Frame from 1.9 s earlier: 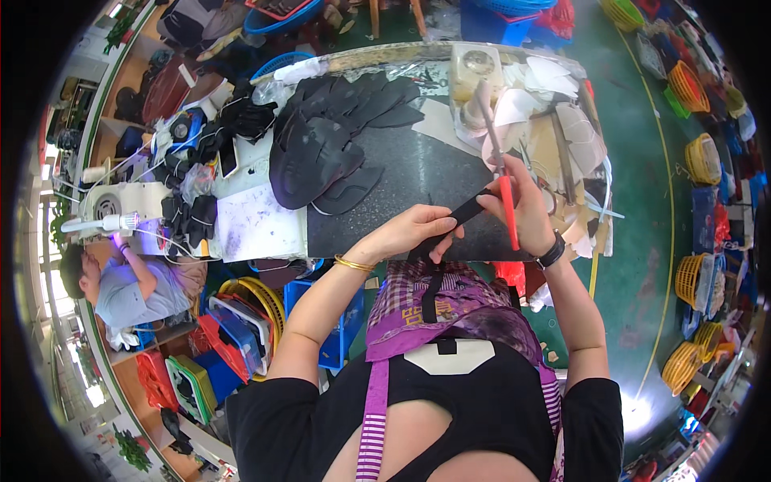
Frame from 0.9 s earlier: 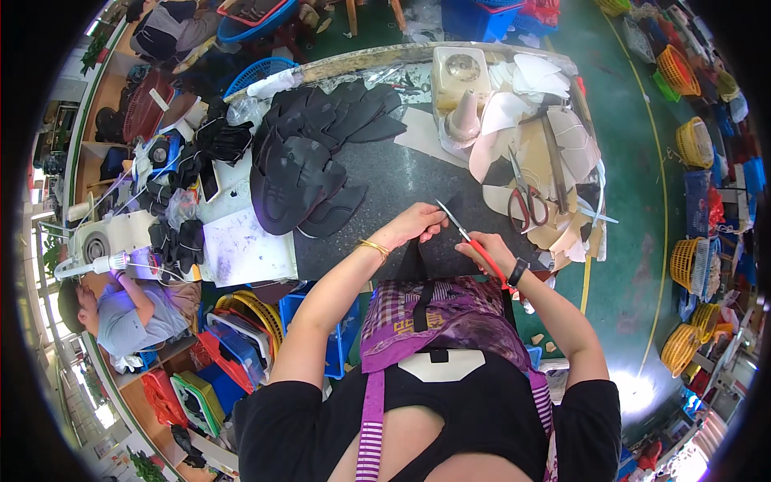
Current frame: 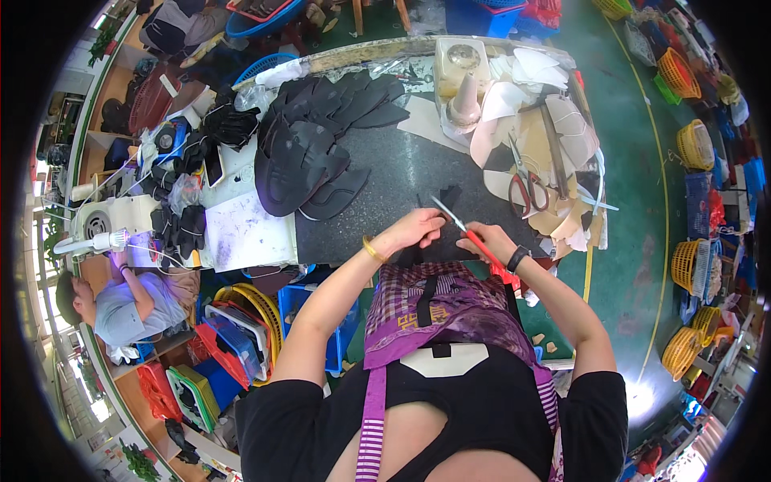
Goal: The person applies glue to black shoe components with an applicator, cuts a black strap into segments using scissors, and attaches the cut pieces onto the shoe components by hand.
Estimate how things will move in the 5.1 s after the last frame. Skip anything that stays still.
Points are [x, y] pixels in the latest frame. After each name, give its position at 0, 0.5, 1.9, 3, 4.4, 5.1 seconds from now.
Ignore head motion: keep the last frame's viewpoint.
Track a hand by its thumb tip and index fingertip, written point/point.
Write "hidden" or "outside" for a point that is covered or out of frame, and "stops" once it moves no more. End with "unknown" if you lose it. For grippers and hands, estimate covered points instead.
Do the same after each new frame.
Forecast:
red-handled scissors: [472, 237] [498, 183] [483, 232] [488, 193] [481, 239] [503, 187]
long black strap: [416, 248] [447, 228] [424, 237] [443, 239] [424, 249] [451, 229]
left hand: [444, 221]/[449, 221] [452, 226]/[457, 238] [453, 206]/[459, 217] [458, 233]/[460, 243] [449, 217]/[455, 227] [460, 228]/[464, 239]
right hand: [459, 242]/[466, 238] [482, 204]/[482, 184] [467, 237]/[472, 236] [476, 210]/[474, 193] [464, 240]/[474, 247] [487, 203]/[486, 186]

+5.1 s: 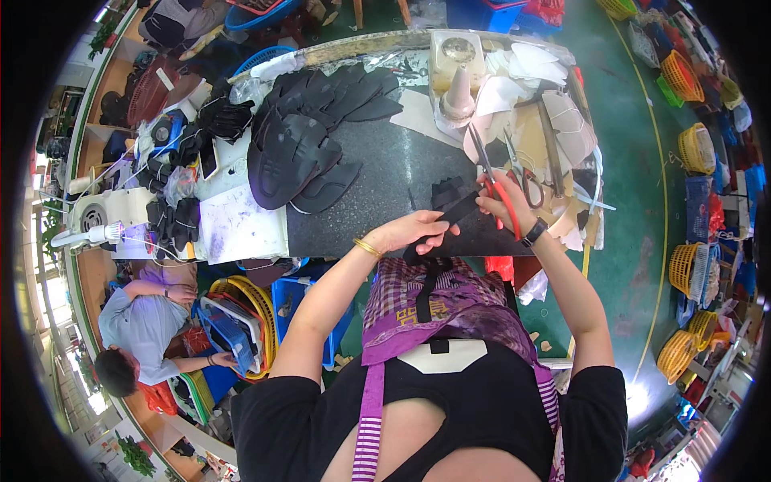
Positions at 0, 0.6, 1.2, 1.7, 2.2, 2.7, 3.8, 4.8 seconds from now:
red-handled scissors: [495, 184] [474, 231] [475, 230] [476, 212] [499, 185] [482, 229] [479, 234] [504, 176]
long black strap: [441, 225] [417, 241] [420, 244] [425, 250] [433, 238] [410, 239] [422, 249] [435, 228]
left hand: [450, 225]/[455, 236] [449, 204]/[453, 219] [452, 213]/[450, 227] [461, 229]/[460, 240] [451, 229]/[454, 242] [442, 196]/[449, 209] [449, 211]/[455, 221] [454, 222]/[459, 232]
right hand: [479, 200]/[478, 183] [464, 239]/[463, 226] [461, 233]/[464, 240] [463, 228]/[463, 213] [482, 204]/[483, 186] [470, 244]/[469, 229] [463, 236]/[471, 237] [485, 198]/[486, 177]

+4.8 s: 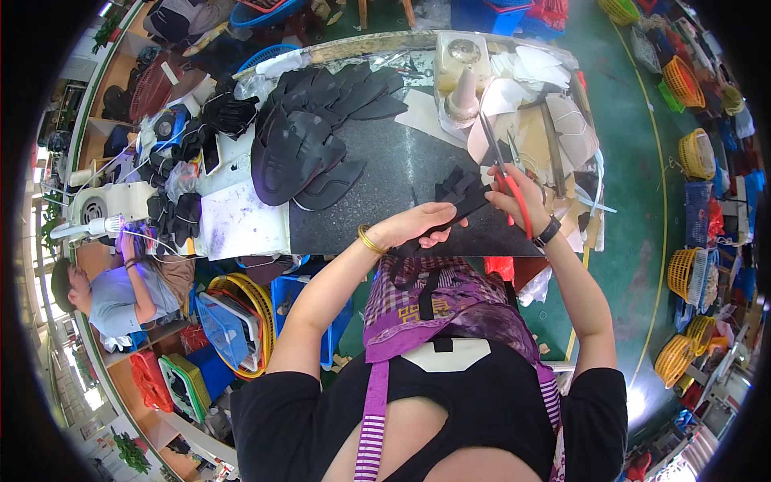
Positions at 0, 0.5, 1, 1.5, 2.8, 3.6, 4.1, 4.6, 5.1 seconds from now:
red-handled scissors: [506, 177] [487, 223] [482, 217] [485, 221] [522, 173] stops
long black strap: [438, 227] [419, 234] [422, 234] [423, 236] [235, 216] [221, 222] [229, 193] stops
black shoe upper: [290, 157] [290, 157] [290, 157] [290, 157] [290, 157] [290, 157] [290, 157] [303, 150] [318, 148]
short black strap piece: hidden hidden hidden hidden hidden hidden hidden [467, 185] [454, 173]
left hand: [457, 220]/[462, 231] [452, 190]/[460, 205] [453, 191]/[463, 204] [457, 198]/[466, 210] [243, 182]/[245, 190] [226, 186]/[221, 182] [262, 162]/[246, 152] [278, 154]/[261, 137] [278, 152]/[254, 137]
right hand: [489, 197]/[489, 177] [472, 234]/[474, 220] [470, 230]/[469, 211] [474, 231]/[480, 230] [440, 309]/[451, 304] [441, 256]/[445, 245] [478, 313]/[481, 309] [472, 194]/[467, 186] [457, 196]/[458, 188]

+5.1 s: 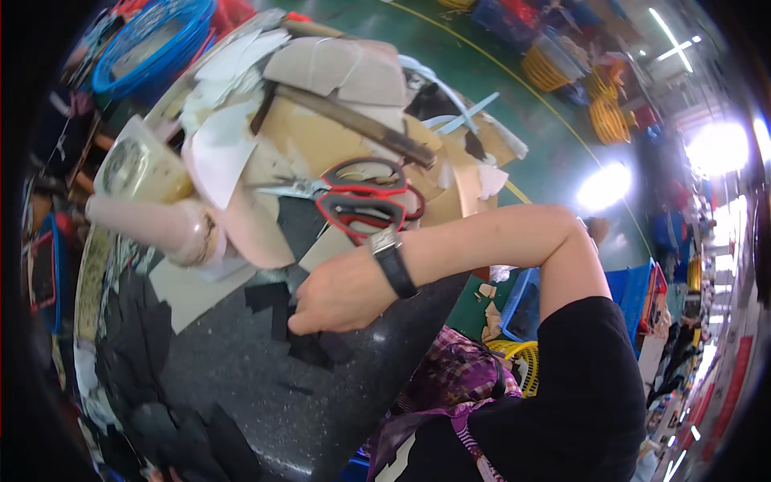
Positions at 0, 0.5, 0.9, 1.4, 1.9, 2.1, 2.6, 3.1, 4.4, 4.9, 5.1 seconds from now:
black shoe upper: [181, 448] outside [342, 466] outside outside outside outside outside [354, 477] outside outside
short black strap piece: [293, 311] [303, 413] [289, 421] [296, 452] [303, 465] [303, 468] [306, 461] [296, 468] [301, 456] hidden hidden
left hand: [174, 465]/[150, 471] [278, 450]/[260, 443] [293, 440]/[285, 431] [302, 470]/[294, 462] [303, 460]/[310, 446] [290, 456]/[306, 451] [286, 458]/[303, 448] [314, 475]/[309, 458] [325, 471]/[319, 457] outside outside
right hand: [330, 330]/[319, 319] [297, 405]/[289, 408] [304, 430]/[288, 426] [312, 459]/[298, 453] [322, 470]/outside [336, 474]/outside [298, 464]/[286, 466] [296, 477]/[280, 469] [298, 463]/[284, 449] [309, 467]/[258, 457] [344, 450]/[325, 446]

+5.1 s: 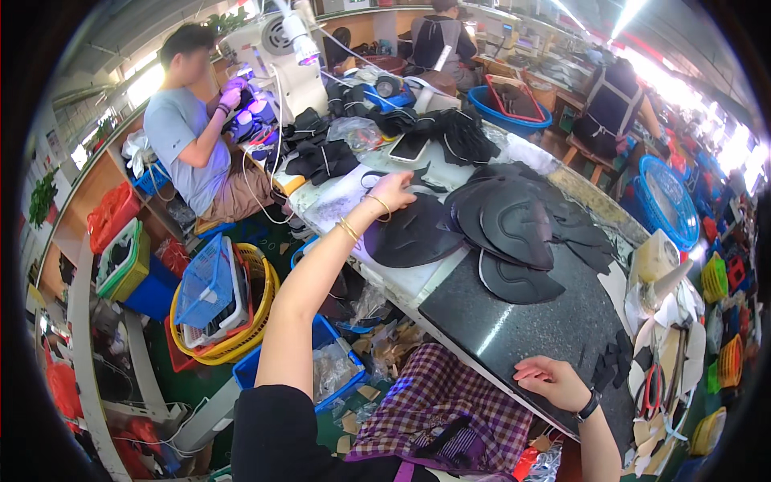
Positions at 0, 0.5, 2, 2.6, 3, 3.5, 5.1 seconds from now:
black shoe upper: [518, 224] [518, 224] [518, 224] [518, 224] [502, 230] [575, 276] [541, 376]
left hand: [416, 201]/[416, 179] [380, 176]/[380, 174] [404, 92]/[401, 90] [463, 133]/[460, 131] [523, 237]/[534, 208] [577, 239]/[577, 220] [548, 362]/[546, 346]
right hand: [525, 382]/[521, 367] [490, 324]/[486, 314] [521, 413]/[513, 406] [525, 481]/[519, 473] [549, 456]/[544, 453] [617, 369]/[626, 363] [602, 387]/[610, 373]

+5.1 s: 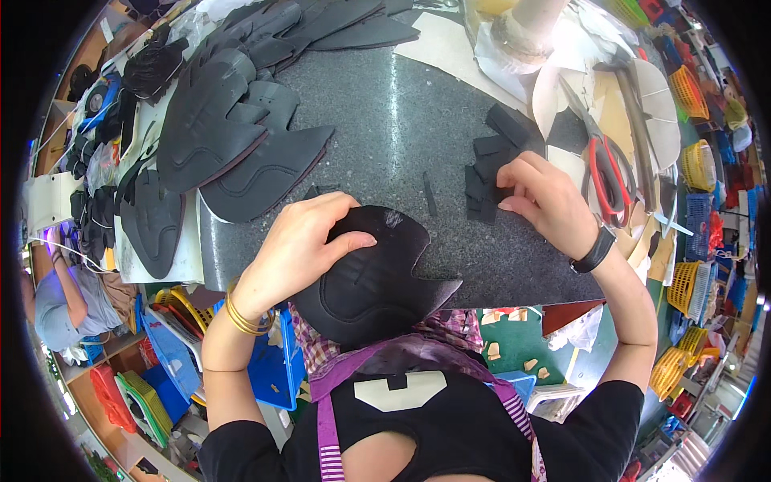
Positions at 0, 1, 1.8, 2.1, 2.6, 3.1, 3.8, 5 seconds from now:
black shoe upper: [367, 275] [370, 273] [370, 273] [371, 270] [358, 262] [348, 275] [367, 295] [380, 280]
short black strap piece: [496, 190] [470, 195] [510, 202] [450, 178] [398, 193] [364, 210] [384, 250] [363, 194]
short black strap piece: [487, 207] [460, 226] [417, 139] stops
left hand: [372, 240]/[354, 218] [462, 202]/[462, 194] [380, 186]/[383, 131] [378, 218]/[376, 179] [363, 198]/[370, 197] [356, 222]/[356, 215] [370, 227]/[391, 244] [351, 238]/[358, 221]
right hand: [508, 209]/[508, 184] [479, 202]/[483, 192] [514, 205]/[512, 192] [470, 189]/[455, 169] [408, 196]/[403, 186] [378, 214]/[373, 195] [375, 268]/[363, 223] [393, 248]/[373, 232]

